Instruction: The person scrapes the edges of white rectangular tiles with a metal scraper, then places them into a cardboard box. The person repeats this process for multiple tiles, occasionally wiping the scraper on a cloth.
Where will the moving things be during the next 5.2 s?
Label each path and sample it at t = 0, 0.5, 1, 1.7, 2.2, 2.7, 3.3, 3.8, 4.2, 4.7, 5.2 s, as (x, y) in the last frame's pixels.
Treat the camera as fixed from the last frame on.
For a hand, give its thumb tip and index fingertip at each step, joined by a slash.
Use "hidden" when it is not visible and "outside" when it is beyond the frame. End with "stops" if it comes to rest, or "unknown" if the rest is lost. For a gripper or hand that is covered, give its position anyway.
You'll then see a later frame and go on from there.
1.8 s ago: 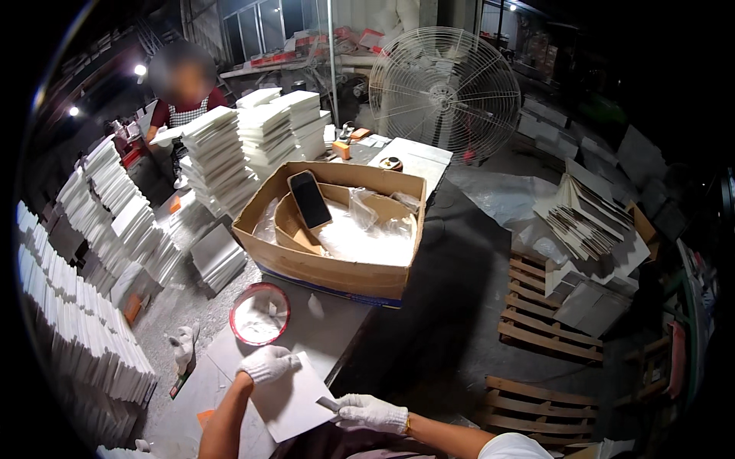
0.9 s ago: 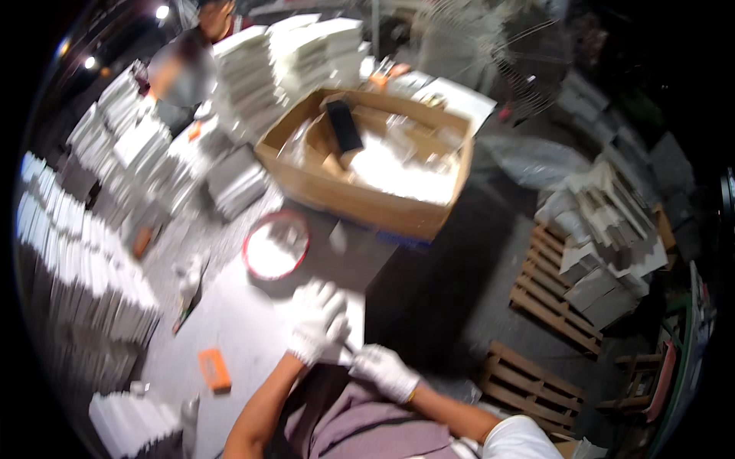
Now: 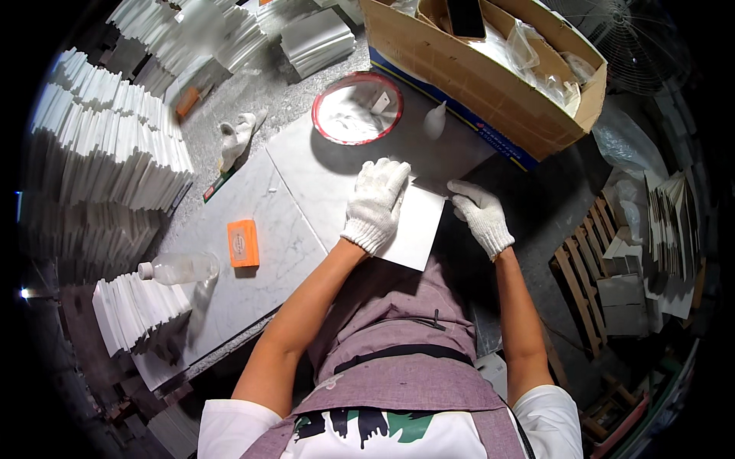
white square tile: (407, 224) (408, 224) (406, 226) (408, 227) (408, 224) (409, 220) (406, 218) (383, 211) (377, 212) stops
dark metal scraper blade: (432, 188) (430, 187) (426, 192) (426, 197) (423, 205) (425, 211) (416, 242) (427, 231) (386, 256) (349, 254) (309, 270)
left hand: (400, 193)/(407, 168) (403, 189)/(408, 166) (403, 188)/(407, 167) (405, 188)/(411, 169) (403, 188)/(409, 168) (404, 186)/(409, 168) (402, 185)/(409, 168) (343, 206)/(339, 187) (397, 276)/(395, 283) (369, 277)/(372, 274) (319, 299)/(324, 290)
right hand: (456, 197)/(450, 187) (452, 198)/(447, 185) (448, 210)/(445, 197) (448, 207)/(442, 196) (451, 214)/(441, 203) (451, 222)/(443, 211) (423, 254)/(414, 251) (442, 251)/(434, 243) (408, 284)/(409, 255) (380, 286)/(371, 263) (389, 104)/(381, 78)

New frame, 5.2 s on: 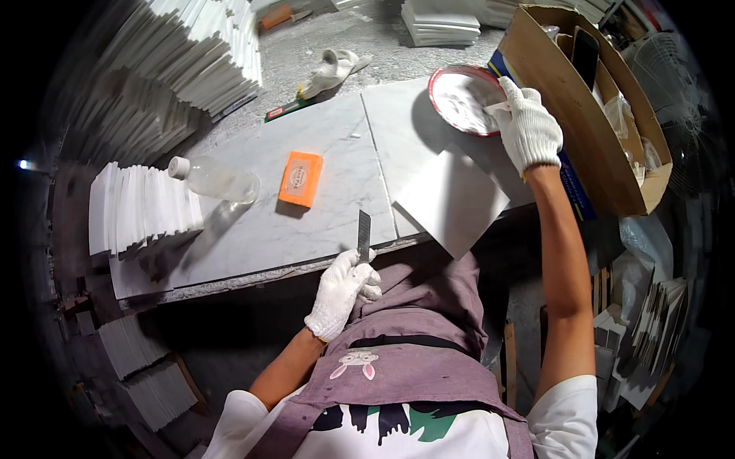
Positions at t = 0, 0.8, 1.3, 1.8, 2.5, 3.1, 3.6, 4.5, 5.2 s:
dark metal scraper blade: (364, 234) (367, 249) (368, 238) (367, 236) (368, 237) (362, 236) stops
powder-dusted metal blade: (496, 109) (375, 232) (355, 245) (361, 229) (362, 229) (363, 224) (353, 234) (356, 229) (346, 241)
left hand: (366, 266)/(370, 259) (364, 267)/(367, 272) (358, 265)/(364, 270) (361, 260)/(367, 264) (362, 261)/(366, 269) (360, 253)/(364, 262) (357, 257)/(360, 264) (355, 256)/(359, 261) (349, 255)/(354, 261)
right hand: (505, 111)/(506, 85) (400, 251)/(400, 236) (380, 266)/(373, 251) (378, 255)/(374, 240) (373, 259)/(369, 243) (381, 247)/(377, 232) (378, 254)/(372, 240) (378, 253)/(374, 238) (373, 262)/(368, 244)

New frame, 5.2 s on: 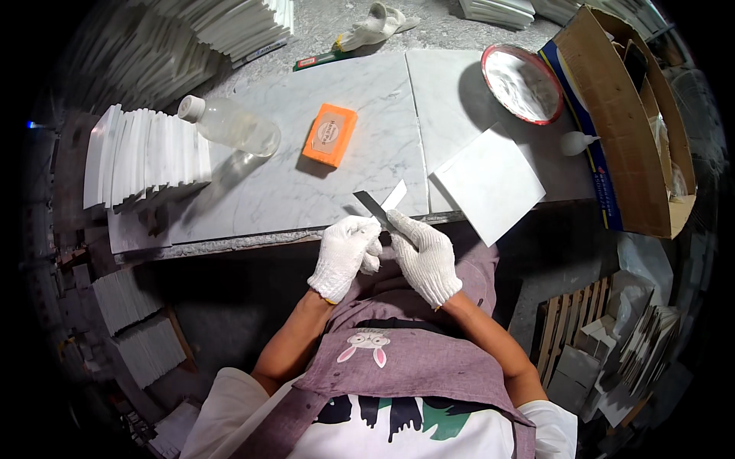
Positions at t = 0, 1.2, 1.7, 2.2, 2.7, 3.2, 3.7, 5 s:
white square tile: (489, 186) (489, 186) (489, 186) (489, 186) (489, 186) (489, 186) (489, 186) (448, 199)
dark metal scraper blade: (392, 200) (389, 200) (372, 212) (348, 156) (393, 195) (447, 216) (478, 265) (554, 225)
powder-dusted metal blade: (372, 208) (373, 214) (412, 193) (480, 144) (532, 106) (527, 104) stops
left hand: (374, 224)/(378, 231) (365, 228)/(366, 214) (380, 232)/(377, 223) (335, 195)/(327, 184) (369, 224)/(367, 215) (420, 239)/(424, 233) (467, 281)/(461, 288) (433, 259)/(440, 252)
right hand: (399, 235)/(396, 215) (397, 242)/(391, 226) (433, 217)/(441, 187) (473, 208)/(478, 176) (546, 119)/(540, 109) (489, 260)/(491, 232) (489, 264)/(478, 250) (538, 241)/(526, 234)

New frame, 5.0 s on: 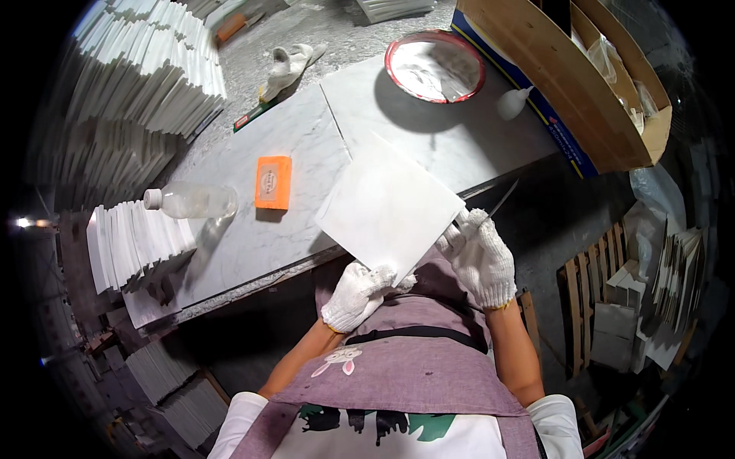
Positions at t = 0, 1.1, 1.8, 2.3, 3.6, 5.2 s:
white square tile: (388, 209) (384, 216) (381, 209) (388, 204) (391, 202) (379, 298)
dark metal scraper blade: (503, 200) (483, 198) (470, 190) (495, 187) (441, 196) (412, 285)
left hand: (391, 269)/(402, 259) (380, 266)/(388, 251) (360, 272)/(366, 240) (403, 264)/(401, 246) (414, 262)/(418, 243) (400, 232)/(390, 250)
right hand: (490, 221)/(475, 218) (473, 219)/(458, 211) (463, 212)/(449, 209) (496, 209)/(488, 196) (463, 218)/(457, 201) (447, 284)/(433, 273)

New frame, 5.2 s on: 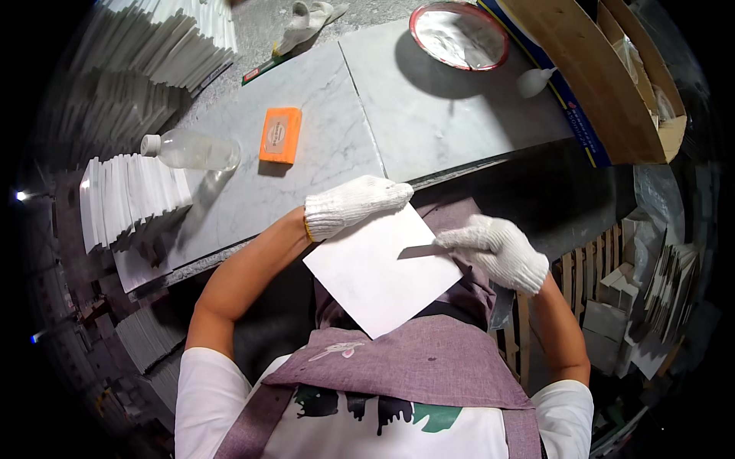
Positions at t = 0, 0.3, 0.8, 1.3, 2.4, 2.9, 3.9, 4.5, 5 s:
white square tile: (382, 264) (388, 267) (388, 270) (390, 271) (384, 268) (380, 272) (387, 279) stops
dark metal scraper blade: (419, 251) (412, 254) (422, 270) (430, 291) (468, 296) (448, 288) (395, 265) (416, 305) (423, 288)
left hand: (411, 195)/(398, 214) (424, 206)/(414, 220) (425, 214)/(412, 224) (428, 216)/(416, 227) (404, 227)/(398, 224) (367, 254)/(375, 221) (381, 270)/(394, 236) (382, 262)/(390, 231) (386, 267)/(396, 235)
right hand: (456, 254)/(442, 241) (455, 255)/(435, 246) (470, 269)/(444, 260) (478, 283)/(451, 276) (504, 289)/(489, 278) (495, 250)/(490, 218) (442, 288)/(426, 261) (451, 306)/(436, 284) (456, 305)/(445, 278)

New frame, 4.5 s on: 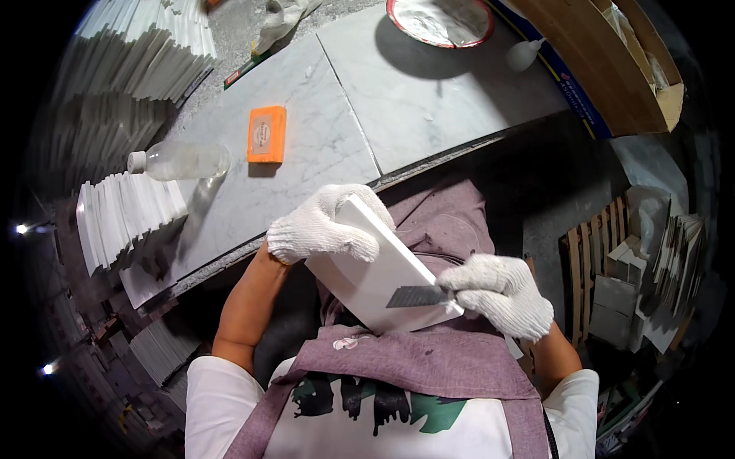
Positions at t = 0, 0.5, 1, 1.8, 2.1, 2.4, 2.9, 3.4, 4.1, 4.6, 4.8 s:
white square tile: (381, 272) (386, 273) (387, 273) (386, 273) (386, 273) (389, 272) (387, 272) (389, 270) (389, 265) (390, 267) (387, 259)
dark metal scraper blade: (417, 297) (423, 279) (421, 303) (420, 286) (408, 279) (405, 264) (401, 259) (405, 257) (424, 277) (418, 256) (450, 290)
left hand: (378, 256)/(384, 223) (382, 260)/(391, 226) (387, 261)/(395, 228) (384, 261)/(393, 228) (384, 268)/(393, 228) (386, 266)/(393, 226) (387, 256)/(394, 225) (388, 257)/(395, 221) (393, 245)/(399, 217) (398, 243)/(403, 216) (397, 232)/(399, 211)
right hand: (454, 296)/(436, 274) (460, 294)/(446, 267) (459, 302)/(443, 279) (454, 293)/(438, 269) (449, 287)/(433, 264) (448, 280)/(433, 254) (445, 273)/(427, 249) (446, 269)/(429, 248) (456, 278)/(441, 256) (450, 265)/(434, 246) (486, 284)/(468, 265)

